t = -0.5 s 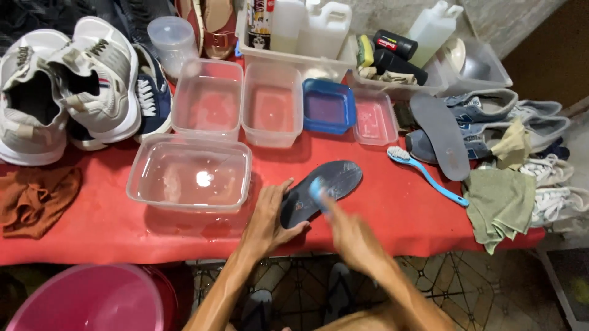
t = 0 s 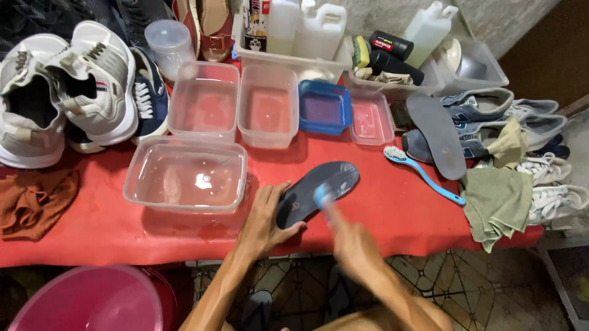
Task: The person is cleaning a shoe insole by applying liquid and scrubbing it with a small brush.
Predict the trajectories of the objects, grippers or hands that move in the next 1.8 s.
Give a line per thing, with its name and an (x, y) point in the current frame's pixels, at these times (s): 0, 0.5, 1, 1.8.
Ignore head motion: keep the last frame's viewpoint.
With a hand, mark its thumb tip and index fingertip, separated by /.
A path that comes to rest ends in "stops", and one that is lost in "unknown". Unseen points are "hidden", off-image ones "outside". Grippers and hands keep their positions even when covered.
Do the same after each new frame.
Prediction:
small blue scrubbing brush: (324, 199) (347, 188) (361, 175) (349, 168)
right hand: (335, 224)/(323, 194) (355, 215)/(348, 192) (367, 196)/(361, 174) (352, 187)/(349, 167)

